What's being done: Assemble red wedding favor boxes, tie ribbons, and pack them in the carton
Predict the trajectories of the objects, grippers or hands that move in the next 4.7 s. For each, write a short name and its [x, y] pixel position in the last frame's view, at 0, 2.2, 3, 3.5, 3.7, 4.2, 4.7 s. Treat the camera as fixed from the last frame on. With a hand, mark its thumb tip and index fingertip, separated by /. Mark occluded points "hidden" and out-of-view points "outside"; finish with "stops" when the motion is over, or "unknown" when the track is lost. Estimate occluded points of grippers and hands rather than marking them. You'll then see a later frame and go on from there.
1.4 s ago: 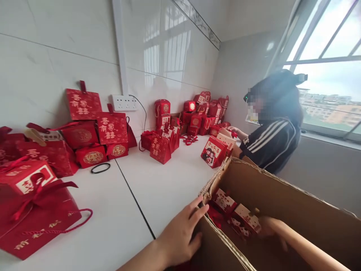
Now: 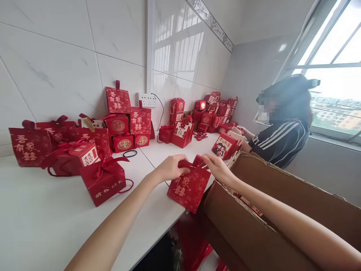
red floral triangular favor box: [189, 186] [251, 183] [264, 209] [267, 217] stops
red and white triangular favor box: [180, 135] [180, 135] [180, 135] [180, 135] [180, 135] [184, 128] [186, 185]
left hand: [190, 170]/[188, 168] [222, 171]/[228, 172] [204, 192]/[204, 192] [202, 196]/[207, 198] [199, 205]/[206, 203] [203, 205]/[209, 204] [193, 169]/[191, 152]
right hand: [200, 159]/[195, 163] [241, 169]/[239, 172] unknown

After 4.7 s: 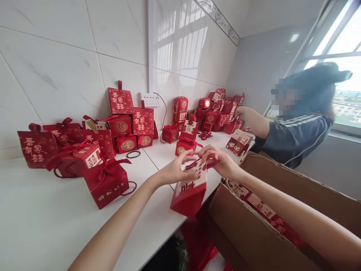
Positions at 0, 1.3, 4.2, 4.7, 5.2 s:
left hand: [197, 172]/[195, 153] [193, 165]/[192, 163] [205, 197]/[208, 204] [198, 205]/[206, 208] [200, 207]/[208, 210]

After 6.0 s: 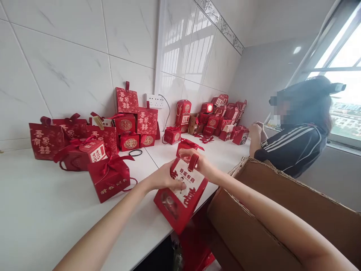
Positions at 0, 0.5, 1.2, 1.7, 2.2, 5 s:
red and white triangular favor box: [182, 192] [180, 179] [180, 181] [192, 163] [224, 186] outside
left hand: [186, 186]/[187, 164] [183, 164]/[180, 161] [183, 159]/[181, 160] [181, 174]/[174, 157] [204, 170]/[203, 159] [181, 189]/[179, 191]
right hand: [185, 165]/[181, 156] [188, 161]/[185, 161] [190, 162]/[189, 164] [207, 148]/[207, 151] [236, 163]/[233, 169] outside

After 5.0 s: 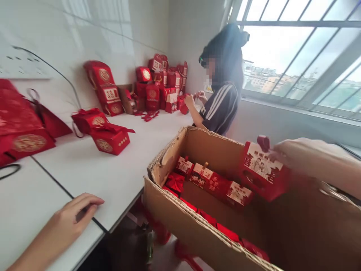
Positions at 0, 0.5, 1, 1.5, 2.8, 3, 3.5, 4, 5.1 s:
red and white triangular favor box: [263, 170] [134, 130] [39, 164] outside stops
red box with ribbon bow and gold emblem: [111, 139] [111, 139] [111, 139] [107, 147] outside outside outside outside [224, 172]
left hand: [98, 203]/[99, 205] [84, 207]/[93, 205] [91, 230]/[95, 235] [96, 220]/[98, 224] outside outside outside outside [181, 212]/[182, 192]
right hand: [268, 153]/[283, 161] [139, 116]/[145, 120] [7, 146]/[22, 151] [86, 142]/[89, 129] [27, 214]/[82, 217] [46, 231]/[74, 233] [50, 257]/[78, 253] outside/[16, 233] [248, 165]/[228, 170]

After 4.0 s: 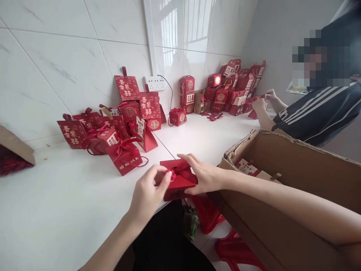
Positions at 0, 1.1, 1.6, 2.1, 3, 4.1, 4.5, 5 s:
red box with ribbon bow and gold emblem: [178, 179] [318, 180] [269, 198] [254, 191] hidden hidden hidden hidden
red box with ribbon and cord handle: [125, 157] [125, 157] [125, 157] [125, 157] [134, 162] [157, 184] [161, 182] [151, 193]
left hand: [169, 172]/[168, 175] [254, 191]/[257, 176] [254, 195]/[254, 178] [259, 206]/[258, 180] [134, 165]/[119, 151] [156, 185]/[155, 172] [147, 175]/[147, 179] [115, 109]/[117, 116]
right hand: [187, 193]/[175, 155] outside/[327, 175] [281, 206]/[280, 187] [248, 176]/[250, 180] [183, 167]/[185, 172] [163, 166]/[170, 171] [172, 156]/[176, 163] [168, 100]/[165, 113]

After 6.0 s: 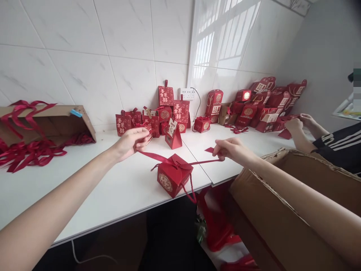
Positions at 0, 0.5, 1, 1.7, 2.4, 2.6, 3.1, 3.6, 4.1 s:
red box with ribbon and cord handle: [174, 175] [176, 178] [177, 180] [178, 180] [178, 180] [177, 180] [177, 182] [176, 184] [173, 183]
left hand: [152, 134]/[146, 137] [168, 169]/[157, 171] [165, 178]/[156, 179] [169, 174]/[158, 177] [167, 176]/[163, 184] [166, 173]/[159, 182] [165, 172]/[166, 166] [173, 164]/[173, 169] [173, 159]/[170, 161]
right hand: [211, 142]/[214, 157] [189, 172]/[196, 174] [187, 166]/[181, 163] [192, 169]/[193, 172] [190, 177]/[196, 181] [191, 172]/[196, 176] [175, 160]/[174, 165] [176, 164]/[171, 164] [174, 166]/[180, 162]

